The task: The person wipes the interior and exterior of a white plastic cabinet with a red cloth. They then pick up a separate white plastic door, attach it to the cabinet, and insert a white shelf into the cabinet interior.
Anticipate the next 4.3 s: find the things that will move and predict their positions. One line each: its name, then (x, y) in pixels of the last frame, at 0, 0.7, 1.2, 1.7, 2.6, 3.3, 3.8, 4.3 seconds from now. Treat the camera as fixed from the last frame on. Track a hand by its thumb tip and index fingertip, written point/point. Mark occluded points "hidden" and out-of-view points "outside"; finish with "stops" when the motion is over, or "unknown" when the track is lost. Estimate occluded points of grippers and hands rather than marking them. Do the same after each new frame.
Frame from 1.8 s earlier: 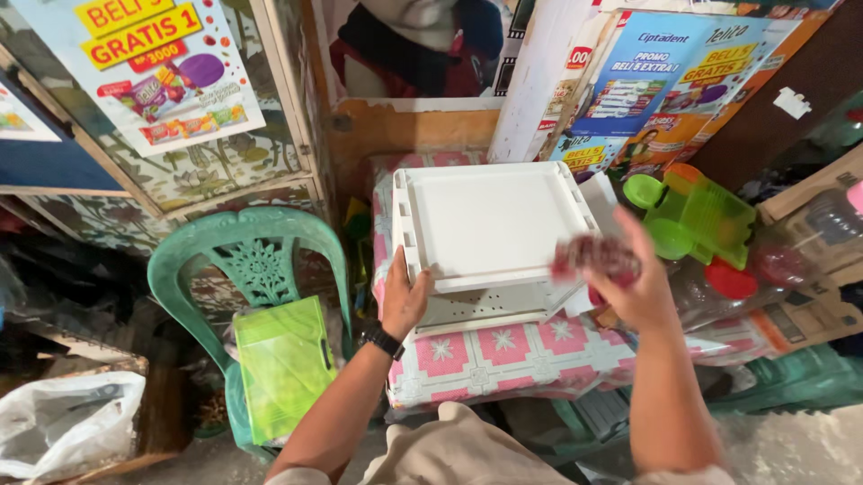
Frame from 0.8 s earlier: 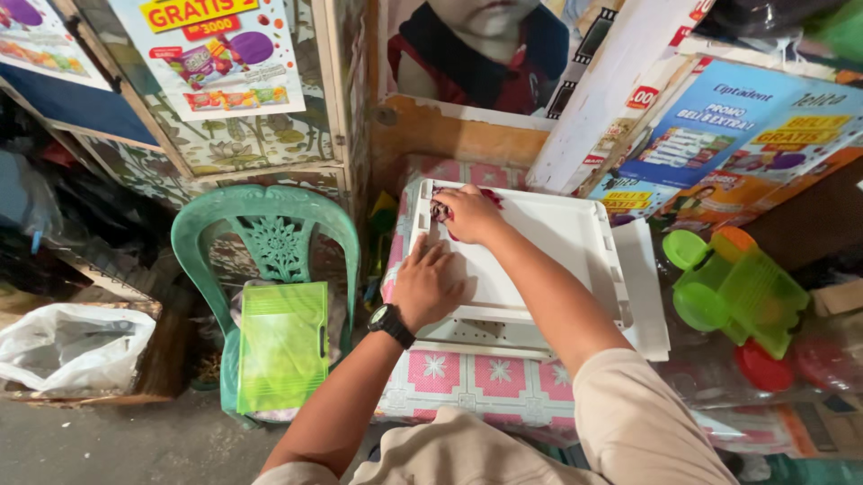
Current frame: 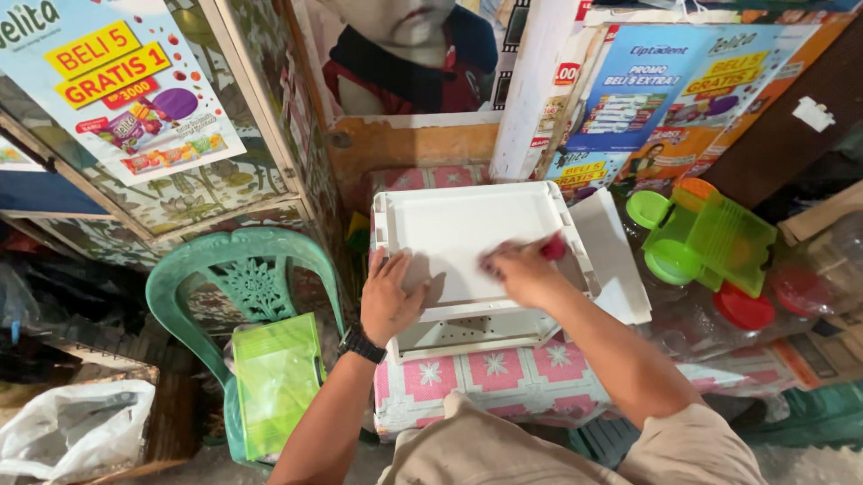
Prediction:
red patterned cloth: (526, 255) (331, 290) (378, 248) (453, 264) (472, 243) (422, 250) (424, 235) (484, 206)
left hand: (424, 284)/(410, 257) (336, 296)/(319, 279) (392, 250)/(381, 239) (528, 286)/(519, 249) (388, 279)/(369, 260) (375, 276)/(368, 259) (392, 273)/(376, 251) (398, 278)/(380, 254)
right hand: (506, 277)/(496, 267) (502, 273)/(513, 256) (511, 279)/(521, 262) (541, 277)/(527, 258) (482, 257)/(457, 241) (414, 281)/(404, 281) (423, 280)/(428, 244) (483, 231)/(497, 209)

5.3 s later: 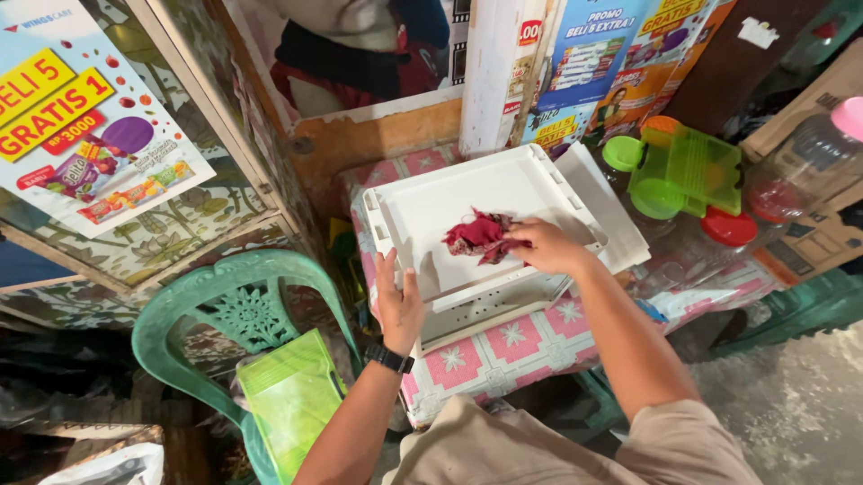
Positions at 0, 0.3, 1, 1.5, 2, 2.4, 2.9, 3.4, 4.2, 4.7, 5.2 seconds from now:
red patterned cloth: (480, 236) (476, 228) (396, 293) (359, 219) (384, 330) (357, 177) (445, 236) (441, 227) (508, 215) (495, 220) (452, 277)
left hand: (410, 272)/(392, 250) (413, 273)/(393, 252) (381, 280)/(369, 264) (353, 200)/(365, 200) (386, 303)/(400, 309) (325, 178)/(334, 154) (469, 299)/(483, 261) (459, 287)/(475, 265) (360, 209)/(355, 212) (357, 220)/(353, 225) (350, 271)/(350, 271)
right hand: (510, 250)/(503, 234) (488, 255)/(486, 246) (453, 253)/(450, 232) (478, 224)/(487, 189) (479, 223)/(485, 190) (481, 223)/(488, 190) (485, 224)/(490, 189) (467, 224)/(464, 190) (496, 217)/(480, 200) (485, 193)/(467, 189) (443, 265)/(423, 281)

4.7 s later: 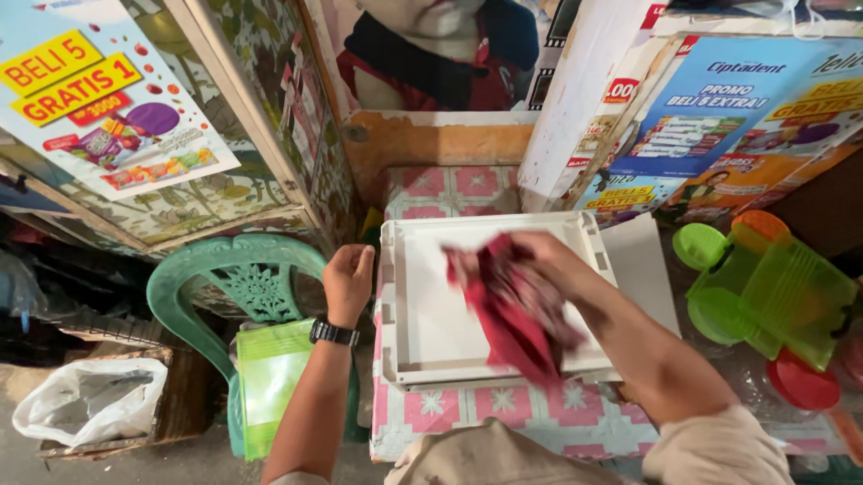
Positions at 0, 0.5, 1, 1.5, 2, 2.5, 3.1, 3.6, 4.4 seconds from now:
red patterned cloth: (514, 304) (446, 351) (532, 299) (490, 359) (622, 343) (579, 263) (584, 309) (477, 277) (598, 309)
white plastic cabinet: (496, 299) (496, 299) (496, 299) (496, 299) (499, 299) (498, 295) (502, 298) (511, 303) (524, 317)
left hand: (370, 249)/(367, 251) (346, 303)/(348, 302) (369, 308)/(371, 303) (447, 368)/(442, 328) (549, 405)/(558, 347) (561, 251)/(561, 225) (575, 305)/(579, 299) (477, 274)/(455, 237) (618, 316)/(608, 271)
right hand: (512, 270)/(493, 258) (440, 335)/(414, 345) (535, 321)/(548, 300) (518, 353)/(507, 337) (655, 322)/(647, 312) (609, 306)/(630, 266) (618, 316)/(638, 271) (615, 314)/(628, 273) (601, 307)/(603, 279)

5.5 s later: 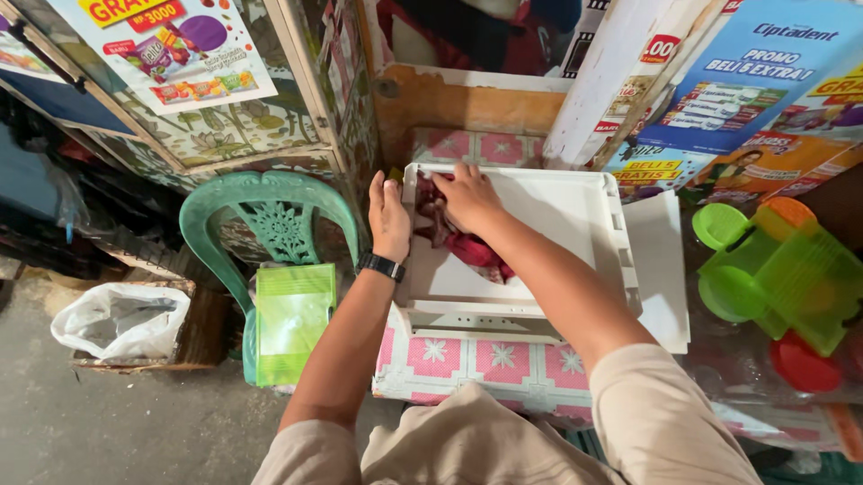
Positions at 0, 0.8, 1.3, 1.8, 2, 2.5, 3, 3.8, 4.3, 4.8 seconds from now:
red patterned cloth: (458, 234) (472, 238) (532, 259) (511, 251) (470, 229) (500, 226) (511, 198) (582, 207) (525, 204) (514, 211)
left hand: (387, 183)/(382, 170) (396, 182)/(390, 171) (396, 182)/(392, 172) (394, 181)/(391, 172) (394, 182)/(392, 171) (398, 180)/(392, 170) (400, 182)/(394, 171) (404, 182)/(396, 173) (420, 185)/(409, 171) (415, 179)/(398, 168)
right hand: (442, 202)/(436, 177) (421, 221)/(421, 187) (489, 229)/(480, 205) (463, 212)/(443, 196) (427, 175)/(416, 151) (443, 235)/(428, 217) (463, 166)/(437, 149) (593, 181)/(584, 159) (448, 222)/(433, 182) (452, 228)/(437, 200)

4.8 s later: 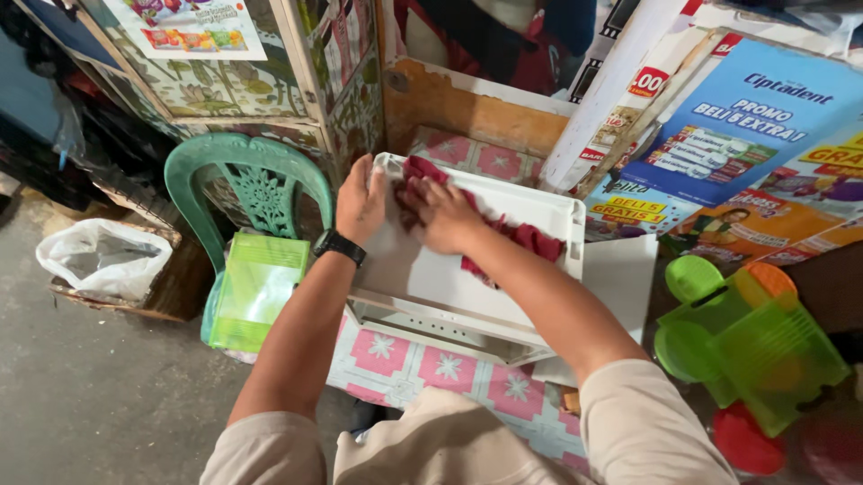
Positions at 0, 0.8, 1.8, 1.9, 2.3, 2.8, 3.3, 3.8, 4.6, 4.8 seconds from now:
red patterned cloth: (475, 222) (521, 294) (430, 203) (404, 200) (430, 274) (499, 307) (460, 359) (452, 384) (436, 278) (541, 231)
white plastic cabinet: (465, 256) (461, 253) (467, 268) (464, 265) (451, 261) (446, 256) (449, 259) (436, 251) (453, 261) (451, 256)
left hand: (378, 170)/(367, 156) (372, 164)/(363, 155) (373, 170)/(373, 161) (368, 168)/(370, 162) (365, 167)/(366, 153) (438, 329)/(449, 301) (429, 331)/(460, 307) (431, 306)/(447, 288) (422, 232)/(431, 235) (427, 234)/(426, 234)
right hand: (408, 226)/(401, 197) (514, 307)/(549, 277) (430, 239)/(437, 201) (405, 238)/(411, 209) (470, 305)/(450, 290) (495, 350)/(502, 321) (468, 380)/(479, 359) (470, 409)/(473, 386) (470, 263)/(464, 241) (527, 262)/(526, 250)

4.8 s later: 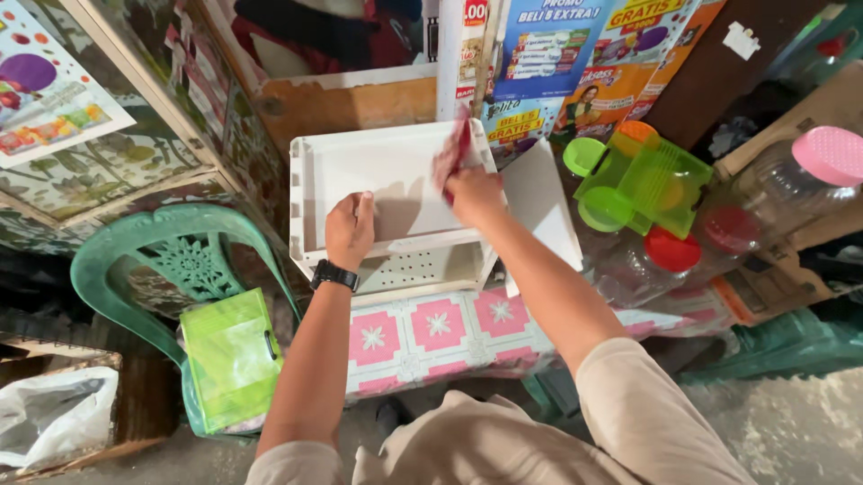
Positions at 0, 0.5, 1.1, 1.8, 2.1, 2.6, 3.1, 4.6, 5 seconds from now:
red patterned cloth: (454, 159) (524, 263) (540, 319) stops
white plastic cabinet: (395, 207) (401, 211) (414, 192) stops
left hand: (367, 196)/(366, 201) (380, 200)/(373, 208) (486, 365)/(486, 360) outside outside outside outside outside outside
right hand: (456, 190)/(452, 182) (538, 288)/(533, 268) (511, 358)/(520, 341) outside outside outside outside outside outside

